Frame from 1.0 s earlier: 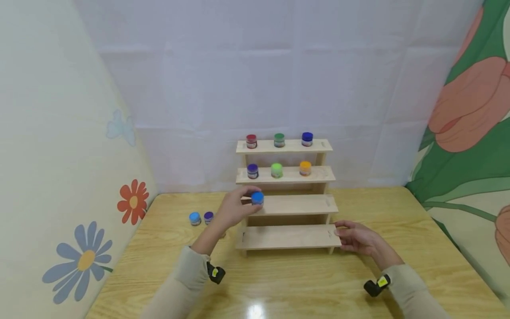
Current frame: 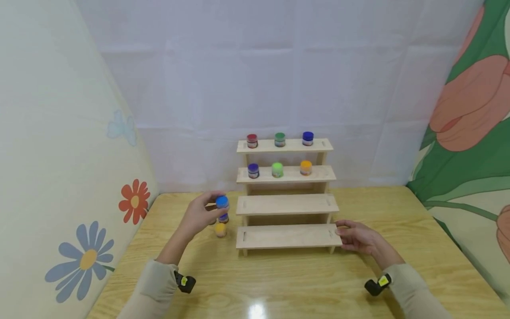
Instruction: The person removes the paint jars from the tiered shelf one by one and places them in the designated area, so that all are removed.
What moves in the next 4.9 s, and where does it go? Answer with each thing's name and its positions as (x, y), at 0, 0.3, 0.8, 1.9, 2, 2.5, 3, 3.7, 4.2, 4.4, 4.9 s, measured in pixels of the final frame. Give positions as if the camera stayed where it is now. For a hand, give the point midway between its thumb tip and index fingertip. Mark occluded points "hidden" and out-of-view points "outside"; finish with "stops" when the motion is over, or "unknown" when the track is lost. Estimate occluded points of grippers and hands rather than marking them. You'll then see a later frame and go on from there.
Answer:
blue paint jar: (222, 203) (216, 208) (209, 216) (204, 230) stops
left hand: (211, 201) (204, 206) (197, 213) (193, 228) (193, 229) (193, 229) (198, 207) (219, 179) (231, 167) (234, 166) (239, 164)

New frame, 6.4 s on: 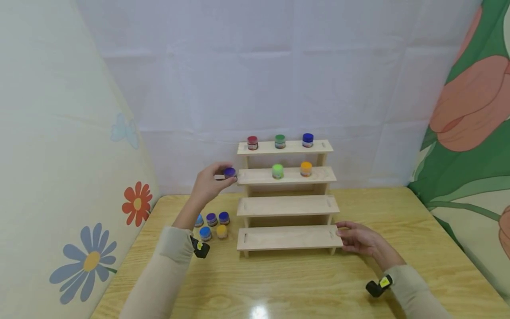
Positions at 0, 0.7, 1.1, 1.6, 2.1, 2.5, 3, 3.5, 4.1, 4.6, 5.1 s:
purple paint jar: (230, 174) (209, 190) (196, 204) (187, 216) (185, 225) (186, 228) (188, 232) stops
left hand: (219, 172) (198, 188) (186, 201) (177, 211) (175, 220) (176, 224) (178, 230) (178, 228) (196, 193) (224, 175) (243, 166)

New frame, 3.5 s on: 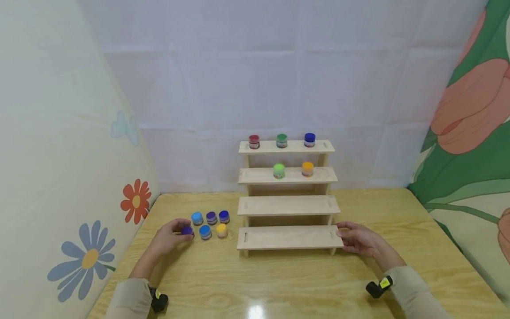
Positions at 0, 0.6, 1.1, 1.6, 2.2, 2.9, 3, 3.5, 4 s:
light green paint jar: (279, 170) (279, 170) (279, 170) (279, 170) (279, 170) (278, 171) (279, 170) (271, 168) (256, 173)
left hand: (177, 227) (196, 191) (225, 173) (245, 165) (260, 164) (265, 168) (265, 168) (259, 167) (244, 172)

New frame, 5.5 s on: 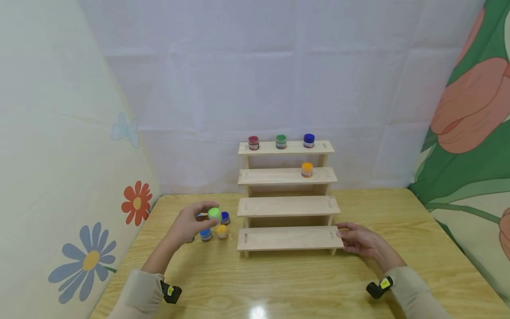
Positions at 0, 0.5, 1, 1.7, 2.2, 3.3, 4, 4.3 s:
light green paint jar: (214, 214) (215, 228) (217, 234) (221, 246) (220, 247) (220, 246) hidden hidden
left hand: (204, 212) (204, 225) (206, 231) (210, 244) (209, 244) (252, 186) (279, 170) (284, 166)

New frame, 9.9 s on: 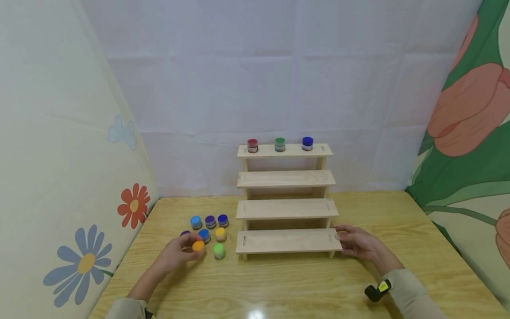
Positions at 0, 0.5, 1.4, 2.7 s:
left hand: (189, 244) (189, 249) (201, 201) (232, 144)

